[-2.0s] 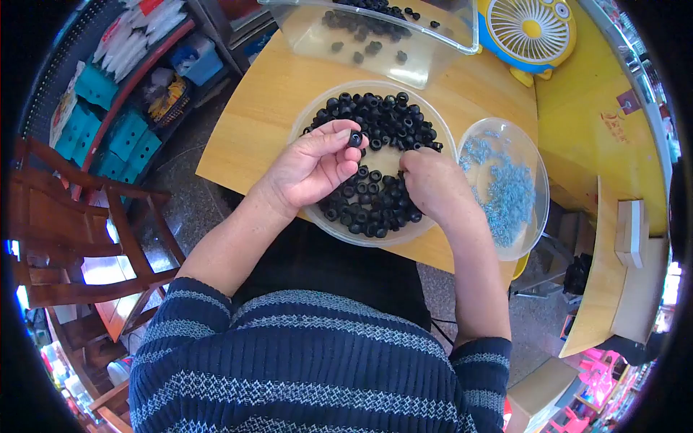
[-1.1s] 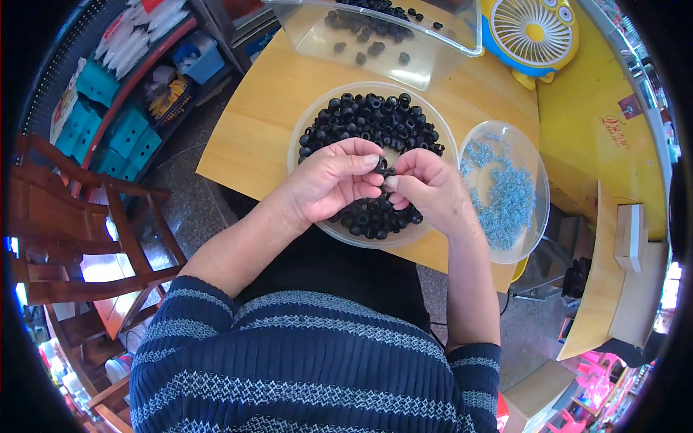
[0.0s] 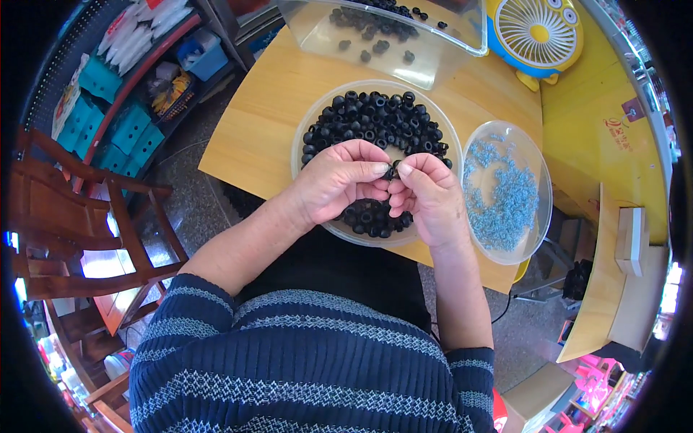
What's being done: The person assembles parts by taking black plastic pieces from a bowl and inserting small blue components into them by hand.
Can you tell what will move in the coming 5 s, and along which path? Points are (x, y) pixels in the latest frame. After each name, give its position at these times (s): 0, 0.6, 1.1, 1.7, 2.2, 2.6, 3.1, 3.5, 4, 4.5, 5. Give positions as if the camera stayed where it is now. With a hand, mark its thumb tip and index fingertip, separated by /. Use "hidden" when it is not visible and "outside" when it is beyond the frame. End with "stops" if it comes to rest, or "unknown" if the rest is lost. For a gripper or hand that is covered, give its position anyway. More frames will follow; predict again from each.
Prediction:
black round plastic bead: (388, 172) (391, 179) (406, 123) (421, 59) hidden hidden hidden hidden hidden hidden hidden
black round plastic bead: hidden hidden hidden hidden hidden (406, 160) (420, 174) (418, 175) (366, 128) (363, 139) (387, 164)
small blue metal spring: hidden hidden hidden hidden (483, 182) (483, 176) (432, 176) (426, 173) hidden hidden hidden
left hand: (383, 160)/(386, 156) (382, 164)/(387, 157) (388, 169)/(389, 167) (416, 56)/(419, 59) (389, 161)/(391, 151) (408, 152)/(416, 148) (416, 164)/(420, 159) (416, 165)/(422, 160) (358, 121)/(370, 113) (354, 130)/(366, 122) (380, 153)/(386, 147)
right hand: (408, 162)/(404, 165) (408, 168)/(398, 163) (402, 173)/(389, 167) (503, 184)/(500, 180) (496, 181)/(492, 175) (493, 175)/(489, 166) (445, 178)/(440, 168) (436, 178)/(436, 167) (460, 167)/(458, 151) (420, 179)/(417, 174) (412, 169)/(413, 167)

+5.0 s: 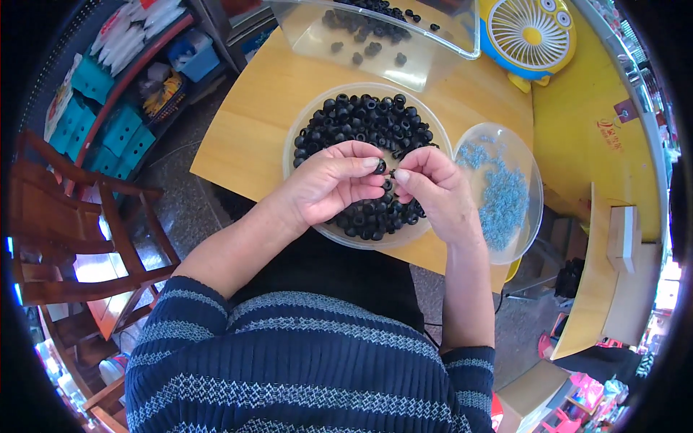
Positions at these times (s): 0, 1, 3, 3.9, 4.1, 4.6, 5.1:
black round plastic bead: (379, 167) (386, 178) (386, 189) (390, 183) (391, 187) (393, 186) (394, 204)
small black plastic plunger: (392, 174) (395, 181) (392, 192) (395, 185) (396, 188) (400, 189) hidden
left hand: (372, 156)/(378, 150) (382, 165)/(387, 161) (381, 175)/(385, 172) (386, 174)/(389, 170) (386, 175)/(390, 171) (387, 174)/(393, 171) (393, 189)/(393, 187)
right hand: (404, 171)/(405, 169) (405, 179)/(405, 172) (400, 194)/(403, 190) (406, 179)/(405, 181) (410, 179)/(411, 185) (412, 179)/(407, 176) (409, 199)/(394, 182)

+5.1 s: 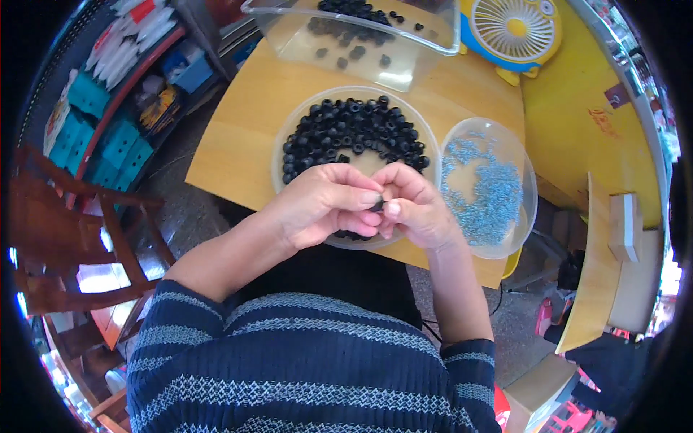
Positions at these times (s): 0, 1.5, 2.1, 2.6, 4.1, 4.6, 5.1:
left hand: (373, 189)/(375, 187) (364, 175)/(366, 175) (365, 61)/(364, 55) (352, 184)/(346, 180) (398, 179)/(404, 171) (483, 170)/(482, 164) (482, 175)/(480, 172)
right hand: (390, 198)/(376, 182) (378, 184)/(366, 173) (446, 146)/(434, 134) (481, 184)/(480, 178) (480, 176)/(477, 169) (490, 175)/(487, 169) (494, 176)/(491, 168)

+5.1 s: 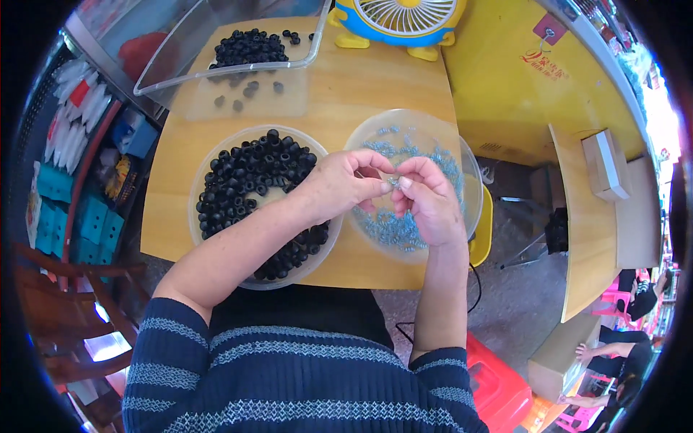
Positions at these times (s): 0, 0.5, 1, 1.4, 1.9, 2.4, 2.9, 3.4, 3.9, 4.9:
black round plastic bead: hidden hidden (372, 189) (360, 183) (271, 216) (261, 223) (230, 192) (225, 197) (240, 202) (273, 226)
small black plastic plunger: hidden hidden hidden hidden hidden hidden hidden hidden (290, 205) (279, 224)
small blue metal spring: (394, 181) (392, 187) (399, 183) (400, 181) (300, 212) (272, 227) hidden hidden hidden hidden
left hand: (391, 181)/(393, 176) (392, 187)/(395, 183) (382, 174)/(384, 175) (360, 172)/(368, 169) (260, 210)/(273, 196) (252, 217)/(259, 206) (220, 194)/(232, 176) (214, 195)/(224, 179) (228, 197)/(239, 184) (262, 217)/(272, 209)
right hand: (409, 177)/(404, 169) (407, 179)/(403, 169) (409, 182)/(413, 166) (409, 182)/(407, 173) (310, 213)/(308, 200) (279, 224)/(280, 213) (292, 199)/(295, 191) (291, 213)/(291, 208) (301, 207)/(294, 199) (285, 214)/(285, 212)

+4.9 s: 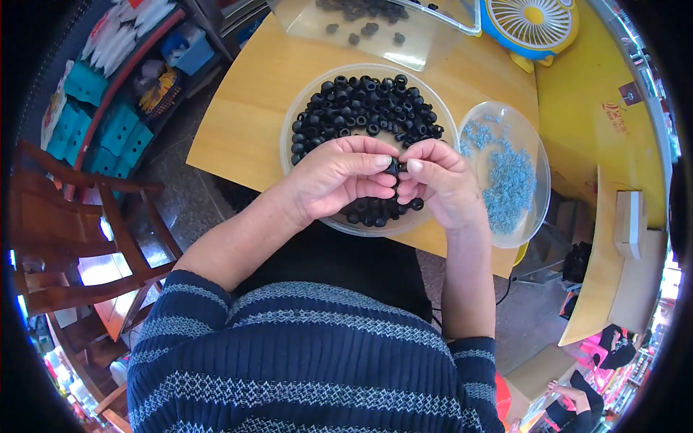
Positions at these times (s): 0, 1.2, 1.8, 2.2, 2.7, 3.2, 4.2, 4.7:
black round plastic bead: (392, 167) (388, 191) (390, 165) hidden hidden hidden hidden hidden
small black plastic plunger: (403, 167) (396, 192) hidden hidden hidden hidden hidden hidden
small blue metal spring: hidden hidden hidden hidden hidden (478, 160) (420, 154) (412, 155)
left hand: (385, 153)/(395, 149) (383, 175)/(390, 173) (392, 142)/(399, 140) outside (390, 154)/(393, 152) (402, 161)/(402, 155) (388, 140)/(400, 134) (391, 137)/(399, 135)
right hand: (416, 158)/(413, 156) (407, 185)/(382, 161) (406, 160)/(392, 140) (501, 164)/(499, 162) (487, 158)/(488, 156) (491, 160)/(486, 153) (432, 153)/(432, 146) (424, 156)/(425, 149)

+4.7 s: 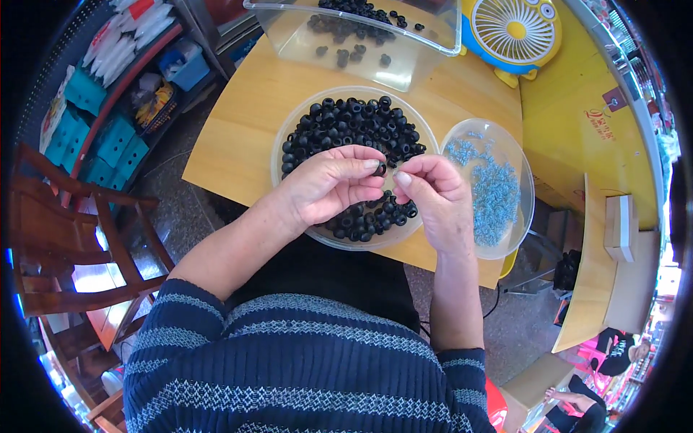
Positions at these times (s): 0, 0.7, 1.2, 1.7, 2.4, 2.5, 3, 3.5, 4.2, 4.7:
black round plastic bead: (379, 169) (333, 130) (357, 158) (383, 167) (398, 168) (399, 169) (401, 185) hidden hidden hidden
small black plastic plunger: hidden (369, 176) (385, 157) (389, 167) (404, 167) (404, 169) hidden hidden hidden hidden
left hand: (374, 156)/(383, 154) (324, 124)/(336, 118) (347, 148)/(354, 142) (377, 155)/(380, 152) (390, 157)/(393, 153) (392, 159)/(394, 155) (394, 171)/(395, 169) (387, 161)/(387, 160) (406, 63)/(407, 62) (425, 163)/(425, 159)
right hand: (406, 173)/(407, 167) (386, 169)/(384, 163) (398, 158)/(393, 154) (399, 166)/(395, 159) (417, 165)/(416, 164) (417, 167)/(416, 165) (417, 182)/(401, 163) (402, 168)/(392, 159) (482, 173)/(480, 168) (467, 173)/(467, 162)

